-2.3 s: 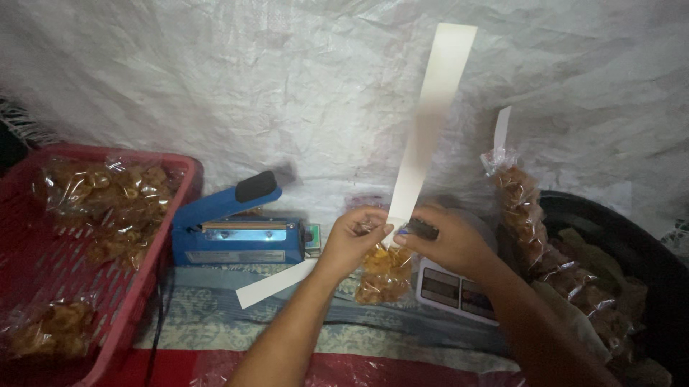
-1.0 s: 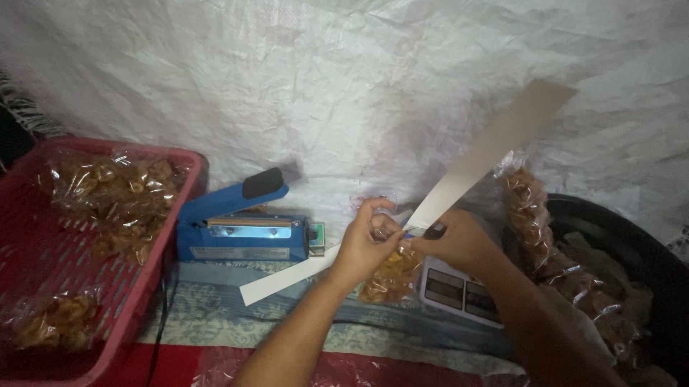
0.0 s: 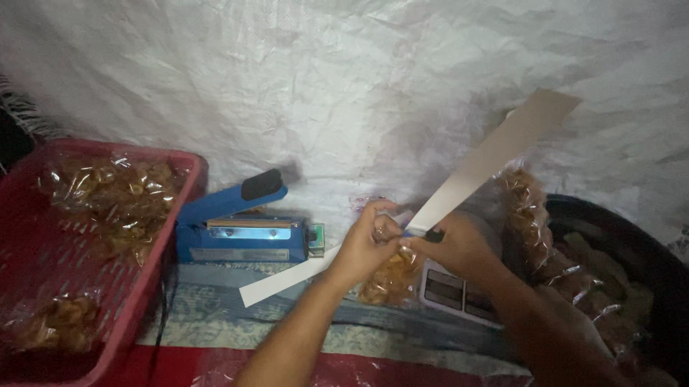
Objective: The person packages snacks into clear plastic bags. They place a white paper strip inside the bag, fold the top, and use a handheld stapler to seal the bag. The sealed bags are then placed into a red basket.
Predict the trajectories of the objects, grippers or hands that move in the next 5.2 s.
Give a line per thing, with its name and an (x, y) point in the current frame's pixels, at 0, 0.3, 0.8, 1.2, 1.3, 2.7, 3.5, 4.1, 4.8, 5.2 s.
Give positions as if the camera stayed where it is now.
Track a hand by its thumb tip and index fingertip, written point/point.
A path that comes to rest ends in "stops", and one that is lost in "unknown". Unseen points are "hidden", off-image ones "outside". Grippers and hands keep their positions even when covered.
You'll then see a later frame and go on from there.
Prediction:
long white paper strip: (479, 167) (468, 161) (439, 141) (430, 136) (430, 137) (416, 138) (446, 162) (406, 162) (407, 140) (407, 139)
small blue handheld stapler: (425, 233) (426, 238) (446, 216) (435, 226) (435, 226) (426, 235) (424, 231) (456, 222) (452, 219) (433, 231)
left hand: (402, 241)/(395, 207) (401, 242)/(398, 212) (400, 237)/(401, 222) (398, 230)/(400, 220) (397, 229)/(400, 219) (393, 231)/(394, 217) (399, 238)/(403, 224) (393, 230)/(392, 215) (396, 234)/(396, 222) (392, 233)/(394, 224)
right hand: (405, 246)/(408, 222) (408, 254)/(408, 230) (431, 223)/(429, 214) (410, 233)/(417, 228) (410, 232)/(417, 228) (404, 232)/(411, 227) (407, 234)/(409, 225) (430, 227)/(432, 210) (438, 227)/(438, 207) (416, 247)/(419, 214)

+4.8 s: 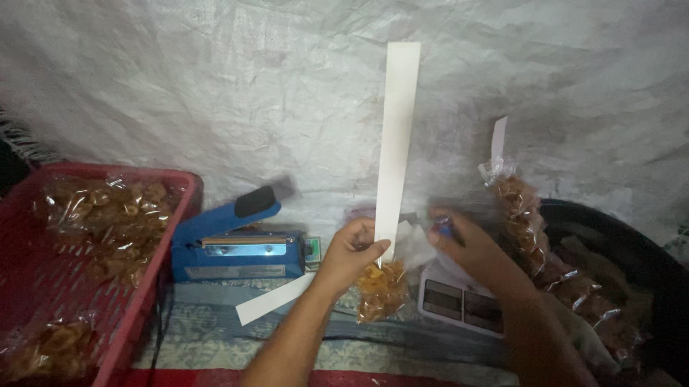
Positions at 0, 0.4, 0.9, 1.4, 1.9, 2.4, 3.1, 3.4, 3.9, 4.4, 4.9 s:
long white paper strip: (395, 151) (395, 150) (429, 165) (435, 180) (437, 183) (430, 182) (441, 171) (491, 194) (519, 225) (434, 204) (417, 165)
small blue handheld stapler: (444, 227) (423, 240) (416, 249) (415, 250) (416, 254) (424, 248) (429, 238) (440, 241) (420, 245) (450, 222) (427, 233)
left hand: (388, 244)/(388, 232) (385, 243)/(386, 234) (391, 248)/(396, 234) (394, 248)/(401, 235) (399, 270)/(403, 240) (392, 255)/(395, 231) (392, 246)/(394, 237) (387, 249)/(398, 248) (390, 262)/(406, 228) (387, 246)/(393, 233) (386, 235)/(387, 230)
right hand: (430, 236)/(430, 216) (407, 256)/(410, 223) (395, 264)/(393, 240) (394, 265)/(395, 240) (399, 264)/(397, 239) (409, 260)/(405, 239) (405, 244)/(407, 235) (412, 248)/(411, 243) (404, 272)/(405, 262) (426, 225)/(420, 219) (402, 238)/(399, 231)

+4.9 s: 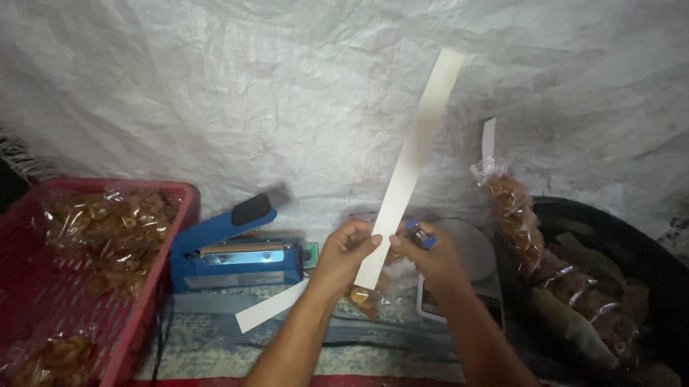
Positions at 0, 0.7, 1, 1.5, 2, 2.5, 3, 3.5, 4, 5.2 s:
long white paper strip: (409, 167) (405, 167) (403, 167) (421, 190) (425, 196) (427, 194) (427, 193) (423, 192) (449, 204) (467, 122)
small blue handheld stapler: (421, 234) (420, 236) (419, 232) (423, 233) (424, 240) (421, 241) (418, 243) (427, 236) (436, 249) (442, 219)
clear bag of snacks: (374, 285) (373, 283) (373, 284) (376, 295) (375, 298) (376, 300) (377, 302) (374, 297) (377, 325) (387, 261)
left hand: (379, 237)/(381, 232) (383, 241)/(388, 229) (383, 241)/(387, 230) (392, 257)/(396, 255) (397, 261)/(401, 257) (398, 261)/(402, 260) (399, 260)/(402, 259) (397, 258)/(401, 256) (389, 293)/(404, 273) (150, 174)/(143, 173)
right hand: (396, 240)/(393, 233) (394, 241)/(392, 237) (395, 240)/(392, 238) (403, 247)/(403, 248) (407, 257)/(408, 250) (407, 258)/(405, 250) (406, 260)/(406, 247) (408, 253)/(408, 251) (403, 273)/(394, 252) (409, 220)/(417, 205)

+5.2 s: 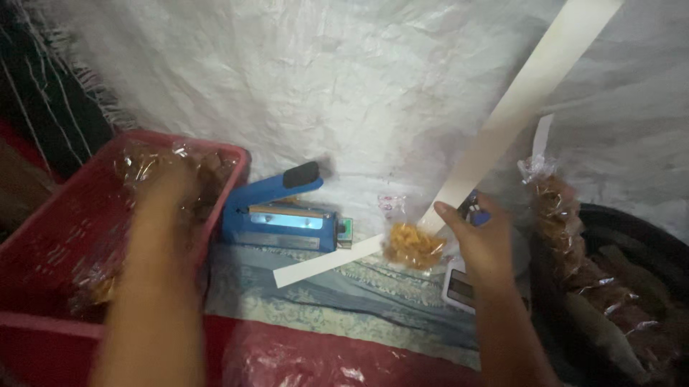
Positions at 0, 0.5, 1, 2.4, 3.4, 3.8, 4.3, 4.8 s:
long white paper strip: (511, 113) (503, 117) (444, 127) (432, 125) (431, 134) (436, 132) (435, 120) (430, 122)
small blue handheld stapler: (474, 210) (472, 209) (447, 210) (485, 202) (464, 196) (466, 186) (462, 186) (459, 190)
clear bag of snacks: (413, 245) (414, 247) (410, 261) (412, 264) (413, 269) (414, 267) (412, 262) (408, 263)
clear bag of snacks: hidden (111, 212) (392, 273) (421, 232) (418, 231) (422, 230) (418, 229) (411, 233)
left hand: (200, 140)/(193, 140) (140, 205)/(144, 181) (379, 253)/(379, 247) (416, 201)/(422, 208) (399, 190)/(424, 195) (411, 203)/(427, 192) (406, 191)/(417, 198) (411, 198)/(417, 199)
right hand: (439, 207)/(449, 194) (439, 207)/(448, 196) (419, 213)/(425, 207) (462, 196)/(468, 190) (435, 195)/(447, 180) (436, 189)/(445, 175) (431, 188)/(443, 175) (425, 190)/(438, 176)

